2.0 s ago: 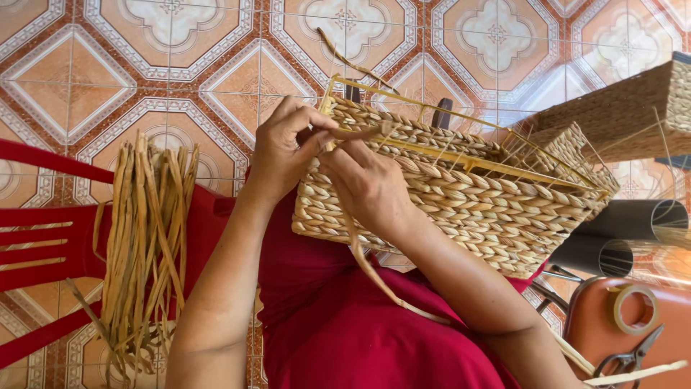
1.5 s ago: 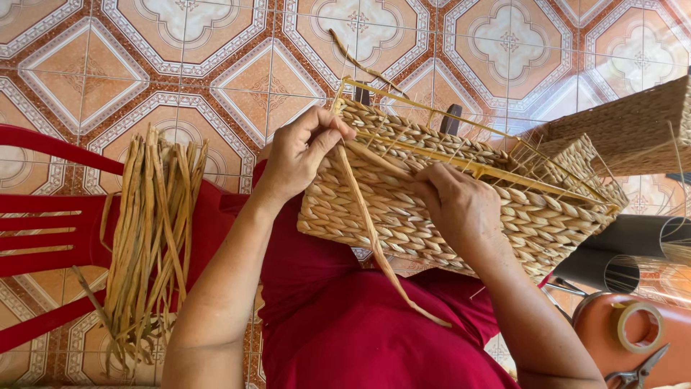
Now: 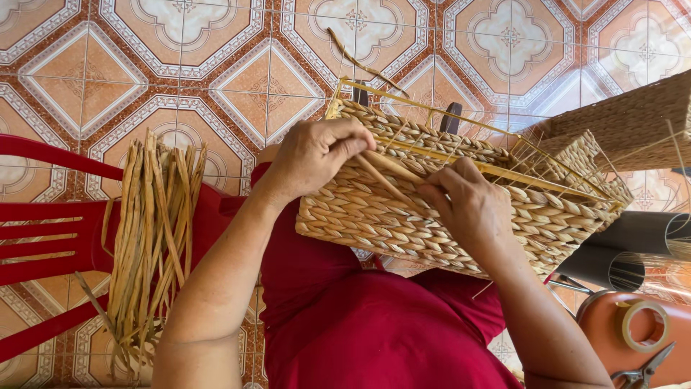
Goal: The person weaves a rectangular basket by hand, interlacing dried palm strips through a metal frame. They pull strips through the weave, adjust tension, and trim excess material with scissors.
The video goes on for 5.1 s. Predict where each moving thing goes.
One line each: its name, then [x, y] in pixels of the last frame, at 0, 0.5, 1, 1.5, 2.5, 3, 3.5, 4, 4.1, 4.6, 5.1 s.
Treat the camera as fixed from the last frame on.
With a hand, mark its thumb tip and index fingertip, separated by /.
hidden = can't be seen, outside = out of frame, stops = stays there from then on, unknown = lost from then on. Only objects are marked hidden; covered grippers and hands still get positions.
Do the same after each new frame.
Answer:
woven basket with yellow metal frame: [453, 192] [464, 195] [462, 200] [461, 196] [437, 188] [461, 194] [496, 203] [498, 208] [495, 206] [492, 201] [496, 200]
tapered dried palm strip: [394, 189] [379, 191] [386, 169] [409, 227] [411, 216] [411, 216] [445, 228] [442, 237] [440, 237] [458, 275] [446, 173]
short dried palm strip: [394, 168] [405, 163] [395, 141] [421, 169] hidden hidden hidden hidden hidden hidden hidden
long pale palm strip: hidden hidden hidden hidden [165, 206] [392, 226] [461, 226] [541, 226] [543, 222] [534, 219] [582, 258]
left hand: [367, 148]/[371, 150] [361, 138]/[356, 133] [376, 153]/[369, 153] [390, 163]/[393, 157] [177, 196]/[169, 198] [331, 249]/[343, 245] [402, 172]/[399, 156] [399, 166]/[399, 160] [397, 167]/[394, 162] [396, 168]/[395, 161] [424, 167]/[421, 161]
right hand: [418, 189]/[429, 183] [401, 223]/[386, 207] [399, 164]/[399, 140] [425, 180]/[445, 168] [471, 200]/[468, 194] [449, 232]/[426, 201] unknown

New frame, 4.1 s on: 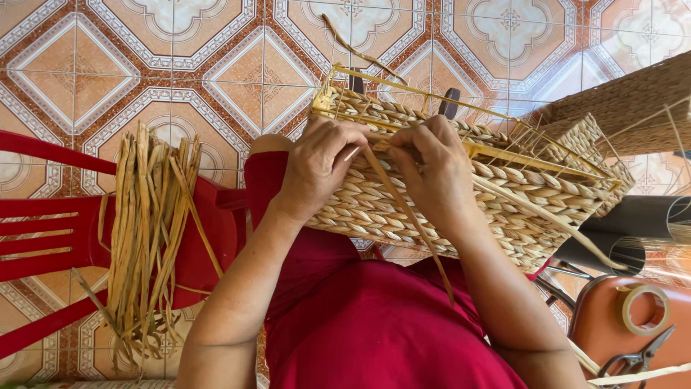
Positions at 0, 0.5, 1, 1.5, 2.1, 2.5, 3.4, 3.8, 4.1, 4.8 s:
tapered dried palm strip: [410, 216] [428, 253] [416, 152] [413, 131] [429, 156] [430, 149] hidden hidden hidden hidden
long pale palm strip: [507, 197] [500, 195] [544, 232] [385, 152] [445, 228] [422, 177] [539, 162] [535, 210] [538, 212] [452, 164]
left hand: [366, 146]/[362, 141] [366, 148]/[363, 141] [394, 146]/[392, 140] [386, 133]/[385, 138] [401, 133]/[403, 125] [400, 140]/[403, 133] [410, 139]/[410, 126] [427, 141]/[429, 141] [428, 145]/[431, 142] [431, 153]/[431, 150]
right hand: [394, 154]/[400, 142] [373, 144]/[383, 133] [436, 163]/[435, 157] [387, 156]/[391, 149] [453, 167]/[473, 167] [415, 183]/[432, 169] [444, 146]/[447, 121] [428, 170]/[447, 150] [438, 161]/[453, 153] [463, 187]/[455, 175]

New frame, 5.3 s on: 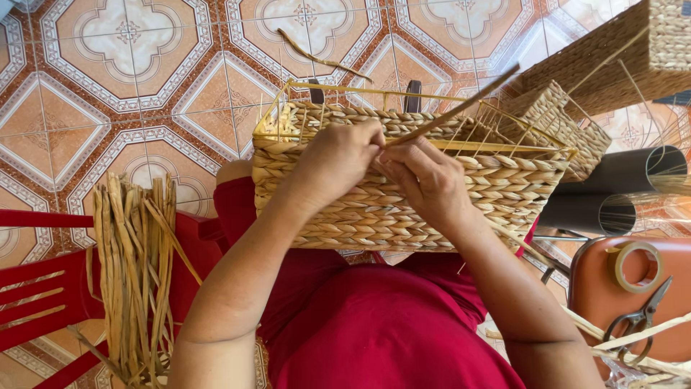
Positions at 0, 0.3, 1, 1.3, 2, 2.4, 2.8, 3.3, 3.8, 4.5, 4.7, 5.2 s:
woven basket with yellow metal frame: [405, 173] [406, 171] [411, 169] [409, 169] [413, 168] [411, 166] [415, 162] [419, 163] [424, 166] [418, 168] [420, 166] [428, 166]
tapered dried palm strip: [448, 113] [420, 158] hidden hidden hidden [442, 190] [424, 173] [423, 167] [429, 149] hidden hidden hidden
long pale palm strip: [505, 232] [453, 208] [414, 169] [520, 137] [553, 129] [580, 137] [583, 128] [594, 131] [686, 128] stops
left hand: [375, 144]/[374, 149] [393, 153]/[396, 149] [387, 147]/[383, 134] [404, 153]/[397, 149] [405, 145]/[405, 150] [407, 144]/[412, 137] [408, 155]/[409, 134] [426, 178]/[411, 172] [421, 158]/[409, 162] [433, 150]/[425, 135] [454, 149]/[450, 142] [458, 151]/[455, 143]
right hand: [391, 156]/[394, 145] [437, 165]/[449, 158] [422, 183]/[429, 174] [442, 159]/[447, 147] [421, 171]/[429, 154] [450, 166]/[470, 165] [449, 194]/[459, 188] [433, 160]/[432, 150] [433, 117]/[413, 120] [478, 141]/[459, 136] [484, 145]/[469, 147] [497, 127]/[479, 123]

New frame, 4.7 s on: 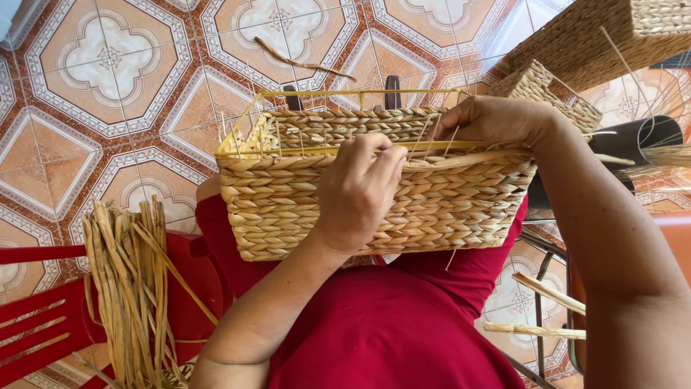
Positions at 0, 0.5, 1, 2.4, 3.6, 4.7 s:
woven basket with yellow metal frame: [375, 176] [383, 176] [382, 178] [376, 181] [361, 181] [381, 185]
long pale palm strip: [605, 158] [605, 158] [439, 185] [427, 240] [423, 218] [446, 227]
left hand: [400, 158]/[395, 152] [414, 156]/[408, 149] [403, 155]/[409, 142] [383, 214]/[405, 193] [216, 261]/[224, 254] [396, 164]/[384, 157]
right hand: [445, 145]/[432, 148] [450, 128]/[433, 125] [457, 193]/[468, 184] [459, 175]/[444, 162] [427, 222]/[416, 198] [492, 180]/[495, 167]

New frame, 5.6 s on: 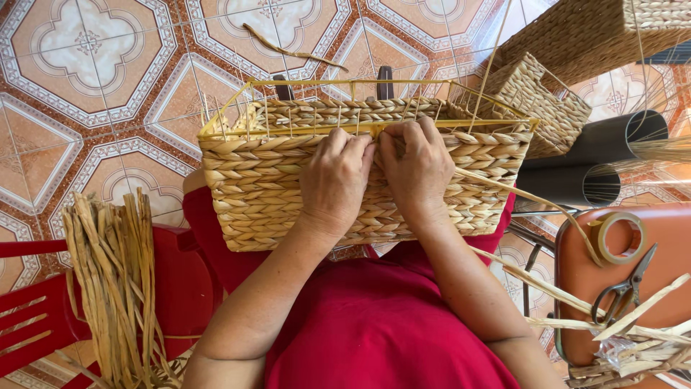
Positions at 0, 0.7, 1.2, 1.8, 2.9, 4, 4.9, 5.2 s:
long pale palm strip: [480, 252] [462, 243] [420, 201] [404, 187] hidden hidden hidden hidden
long thin palm strip: [513, 190] [513, 197] [524, 208] [522, 205] [545, 200] [550, 120] [444, 151] [455, 165]
left hand: [374, 150]/[365, 140] [373, 147]/[367, 145] [371, 149]/[365, 156] [369, 172]/[402, 146] [404, 133]/[405, 136] [417, 136]/[411, 133] [429, 153]/[437, 142] [441, 144]/[445, 135]
right hand: [385, 135]/[394, 133] [391, 146]/[388, 138] [427, 153]/[434, 145] [411, 198]/[423, 185] [429, 170]/[439, 148] [443, 165]/[447, 146] [442, 162]/[460, 143] [471, 160]/[483, 142]

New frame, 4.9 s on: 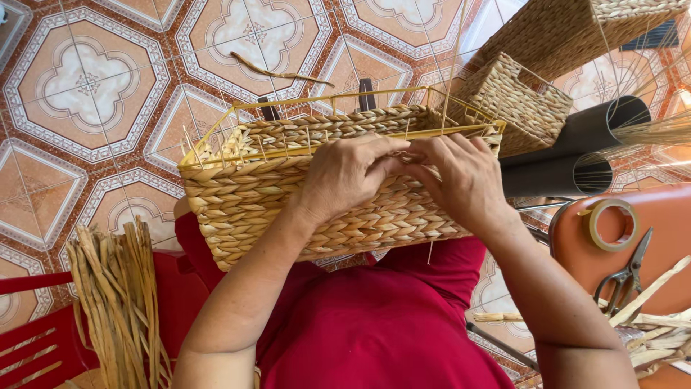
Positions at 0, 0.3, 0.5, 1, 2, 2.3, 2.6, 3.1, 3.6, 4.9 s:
long thin palm strip: [408, 157] [419, 169] [408, 158] [410, 163] [480, 87] [504, 105] [506, 159] [502, 141] [476, 153] [508, 136]
left hand: [393, 160]/[400, 148] [403, 150]/[407, 141] [400, 154]/[406, 146] [389, 150]/[389, 139] [401, 138]/[393, 139] [398, 138]/[394, 135] [401, 146]/[397, 141] [412, 146]/[413, 145] [397, 138]/[398, 131] [416, 137]/[416, 134]
right hand: [407, 167]/[421, 148] [434, 162]/[443, 144] [415, 162]/[421, 152] [424, 185]/[426, 178] [448, 161]/[456, 149] [415, 158]/[428, 143] [424, 152]/[416, 146] [461, 161]/[476, 142] [455, 170]/[469, 151] [435, 150]/[439, 141]

